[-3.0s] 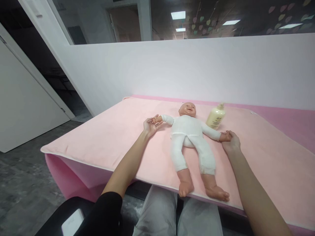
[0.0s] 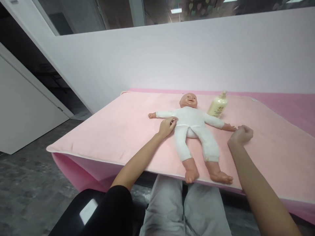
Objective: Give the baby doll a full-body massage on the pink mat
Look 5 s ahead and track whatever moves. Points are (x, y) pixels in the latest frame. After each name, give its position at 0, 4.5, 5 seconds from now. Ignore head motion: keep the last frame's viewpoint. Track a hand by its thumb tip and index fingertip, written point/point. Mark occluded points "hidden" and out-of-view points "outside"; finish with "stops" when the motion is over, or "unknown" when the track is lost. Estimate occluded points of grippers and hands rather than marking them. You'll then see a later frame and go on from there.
left hand: (176, 121)/(179, 120) (180, 133)/(178, 118) (180, 133)/(179, 118)
right hand: (238, 129)/(241, 126) (200, 153)/(195, 148) (205, 161)/(200, 155)

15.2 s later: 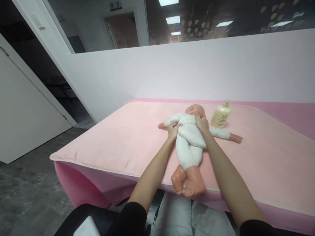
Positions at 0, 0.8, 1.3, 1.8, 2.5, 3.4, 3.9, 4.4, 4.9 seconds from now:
left hand: (181, 124)/(182, 124) (177, 130)/(176, 133) (181, 129)/(179, 136) (180, 127)/(178, 133) (181, 128)/(180, 134) (192, 141)/(189, 130) (190, 133)/(188, 130) (192, 141)/(190, 128) (194, 142)/(191, 129)
right hand: (195, 113)/(202, 117) (200, 126)/(202, 120) (204, 124)/(205, 119) (203, 125)/(202, 119) (202, 126)/(202, 119) (195, 132)/(194, 129) (200, 137)/(196, 131) stops

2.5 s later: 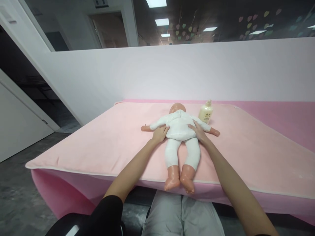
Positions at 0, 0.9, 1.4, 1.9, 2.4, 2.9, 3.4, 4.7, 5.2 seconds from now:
left hand: (169, 127)/(168, 133) (179, 139)/(177, 129) (177, 132)/(176, 128) (179, 139)/(177, 127) (180, 140)/(178, 128) (176, 126)/(176, 122) (177, 130)/(178, 129) (173, 126)/(176, 125) (179, 125)/(180, 126)
right hand: (188, 124)/(189, 118) (181, 130)/(181, 127) (185, 134)/(182, 129) (187, 134)/(184, 129) (187, 135)/(184, 130) (186, 135)/(184, 130) (187, 135)/(184, 130) (185, 122)/(184, 118) (183, 124)/(182, 124)

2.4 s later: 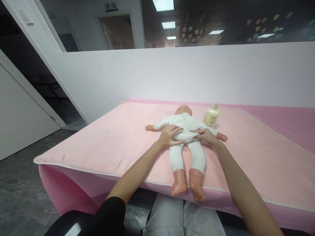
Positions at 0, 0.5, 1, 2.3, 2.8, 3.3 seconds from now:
left hand: (185, 143)/(183, 130) (181, 129)/(181, 124) (181, 133)/(182, 131) (178, 128)/(181, 128) (184, 128)/(184, 129) (178, 123)/(180, 121)
right hand: (192, 138)/(189, 133) (192, 138)/(189, 133) (193, 139)/(189, 133) (190, 125)/(189, 121) (188, 126)/(186, 127) (189, 122)/(188, 117)

